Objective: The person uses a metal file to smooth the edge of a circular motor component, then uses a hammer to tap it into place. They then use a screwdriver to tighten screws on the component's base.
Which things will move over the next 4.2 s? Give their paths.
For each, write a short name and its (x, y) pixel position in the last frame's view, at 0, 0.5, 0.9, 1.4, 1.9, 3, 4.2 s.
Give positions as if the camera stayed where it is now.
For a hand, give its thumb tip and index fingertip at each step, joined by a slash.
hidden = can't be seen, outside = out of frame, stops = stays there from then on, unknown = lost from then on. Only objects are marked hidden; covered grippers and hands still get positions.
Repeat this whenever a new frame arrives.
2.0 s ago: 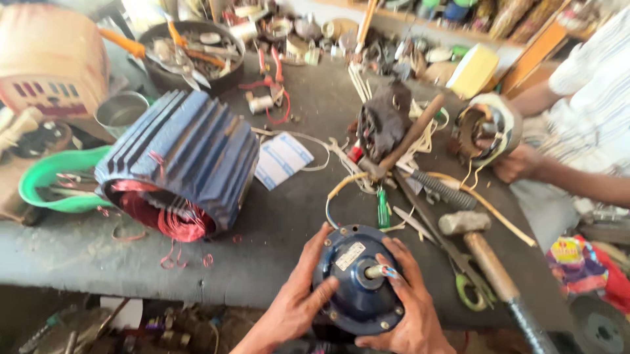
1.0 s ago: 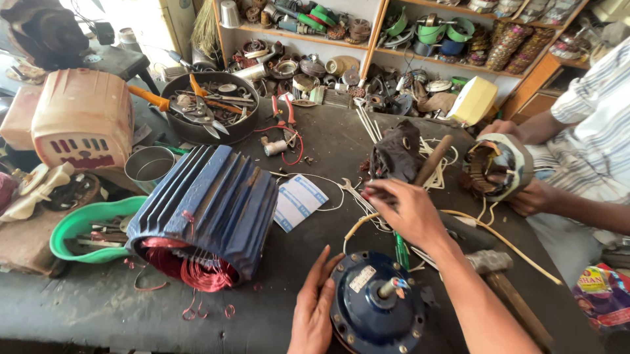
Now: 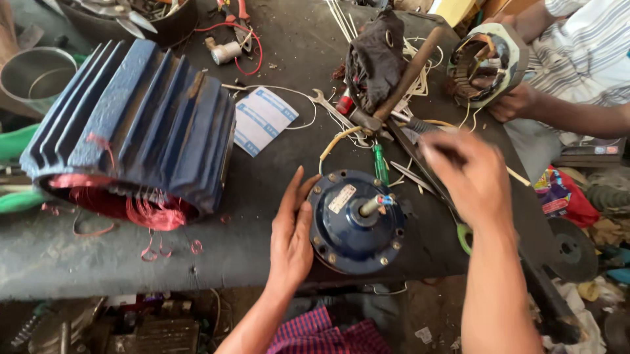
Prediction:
small metal screw: hidden (411, 235) (406, 238) (404, 236) (403, 236) (402, 238) (401, 227)
right hand: (428, 153)/(427, 142) (424, 241)/(424, 227) (413, 246)/(413, 233) (411, 244)/(410, 234) (411, 243)/(410, 231) (406, 243)/(413, 234) (407, 243)/(407, 218)

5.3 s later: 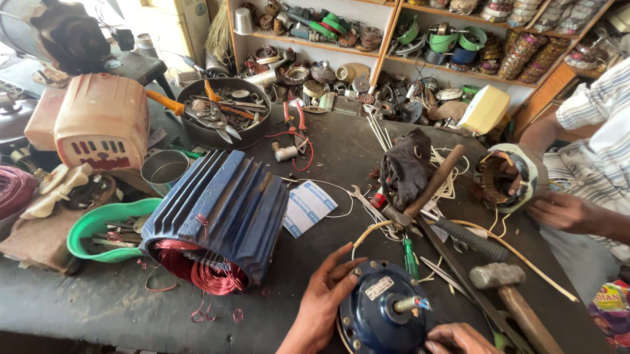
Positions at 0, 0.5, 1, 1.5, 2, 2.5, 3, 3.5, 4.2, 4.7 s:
small metal screw: hidden hidden (313, 174) (386, 261) (378, 270) stops
right hand: (425, 335)/(431, 330) (352, 196)/(350, 185) (318, 180)/(314, 172) (392, 265)/(386, 254) (388, 274)/(381, 265) stops

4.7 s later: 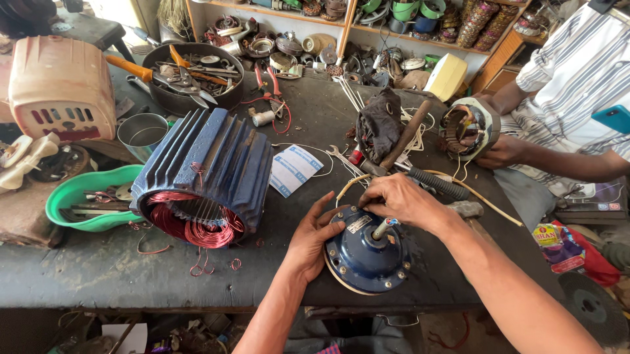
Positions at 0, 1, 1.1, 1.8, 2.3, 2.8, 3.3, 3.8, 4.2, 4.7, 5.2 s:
green-handled screwdriver: hidden (384, 193) (384, 193) (384, 193) (384, 193) (384, 193) (384, 193) (389, 202) (451, 226) (502, 217) (464, 223)
small metal screw: (361, 206) (401, 254) (403, 258) (400, 245) (401, 247) (399, 259) (402, 264) hidden hidden hidden hidden
left hand: (342, 223)/(335, 193) (382, 304)/(398, 261) (377, 289)/(394, 257) (376, 275)/(385, 245) (374, 278)/(385, 247) (374, 285)/(391, 260) (366, 294)/(394, 271) (370, 291)/(392, 271) (364, 290)/(390, 270) stops
right hand: (368, 209)/(364, 203) (408, 263)/(406, 254) (408, 265)/(408, 254) (408, 250)/(405, 240) (406, 252)/(406, 238) (405, 265)/(401, 253) (403, 268)/(405, 260) (387, 212)/(391, 200) (457, 242)/(456, 229) (505, 220)/(580, 191) (466, 227)/(511, 190)

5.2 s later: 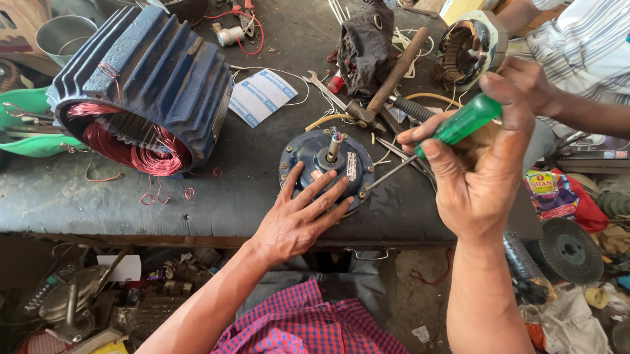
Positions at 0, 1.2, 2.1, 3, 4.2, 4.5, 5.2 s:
round dark blue fan motor: (327, 173) (327, 172) (328, 171) (326, 168) (329, 167) (340, 172) (332, 197)
green-handled screwdriver: (430, 146) (413, 151) (427, 148) (420, 143) (424, 157) (454, 158) (497, 203)
left hand: (328, 221)/(350, 200) (326, 224)/(349, 202) (326, 226)/(349, 203) (330, 214)/(353, 186) (340, 212)/(357, 186) (345, 204)/(338, 144) (348, 162)/(340, 123)
right hand: (425, 144)/(484, 96) (406, 144)/(432, 92) (440, 137)/(451, 92) (470, 128)/(435, 145) (489, 158)/(473, 140) (511, 131)/(513, 110) (605, 184)/(595, 162)

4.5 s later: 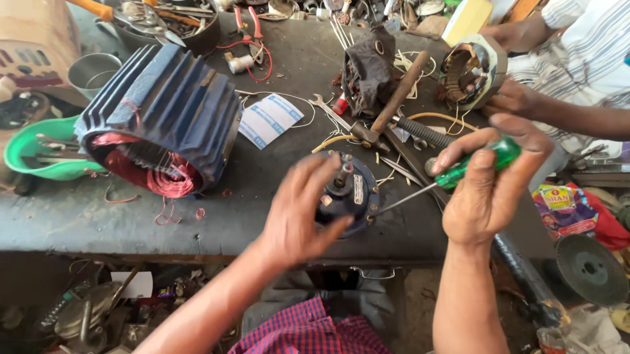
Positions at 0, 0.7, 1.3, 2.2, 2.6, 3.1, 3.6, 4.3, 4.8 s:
round dark blue fan motor: (341, 193) (335, 217) (338, 212) (326, 214) (332, 210) (335, 207) (332, 210) (325, 209) (325, 219)
green-handled screwdriver: (445, 180) (490, 224) (401, 221) (370, 222) (350, 222) (357, 219) (380, 239) (422, 194) (414, 209)
left hand: (346, 224)/(338, 166) (349, 183)/(341, 145) (352, 185)/(334, 153) (356, 202)/(345, 156) (356, 192)/(342, 152) (355, 195)/(340, 149) (352, 202)/(337, 151) (301, 263)/(301, 177) (323, 259)/(316, 177)
right hand: (496, 155)/(499, 134) (591, 203)/(581, 182) (463, 196)/(469, 171) (423, 264)/(415, 271) (376, 228)/(359, 218) (412, 211)/(404, 207) (417, 267)/(400, 252) (434, 198)/(443, 185) (330, 251)/(341, 205)

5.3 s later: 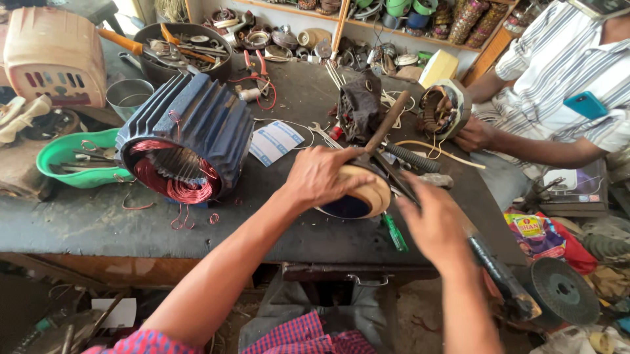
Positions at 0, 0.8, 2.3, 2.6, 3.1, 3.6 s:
round dark blue fan motor: (352, 192) (353, 184) (351, 194) (355, 230) (350, 240) (350, 237)
heavy hammer with black-wrapped handle: (468, 228) (447, 258) (472, 244) (470, 225) (467, 218) (467, 218)
left hand: (372, 181)/(361, 152) (388, 162)/(372, 148) (362, 191)/(351, 170) (361, 261)/(358, 220) (379, 277)/(381, 257) (380, 282)/(386, 262)
right hand: (399, 199)/(408, 173) (430, 264)/(444, 236) (453, 239)/(476, 241) (429, 222)/(438, 205) (368, 224)/(359, 201) (352, 232)/(356, 197)

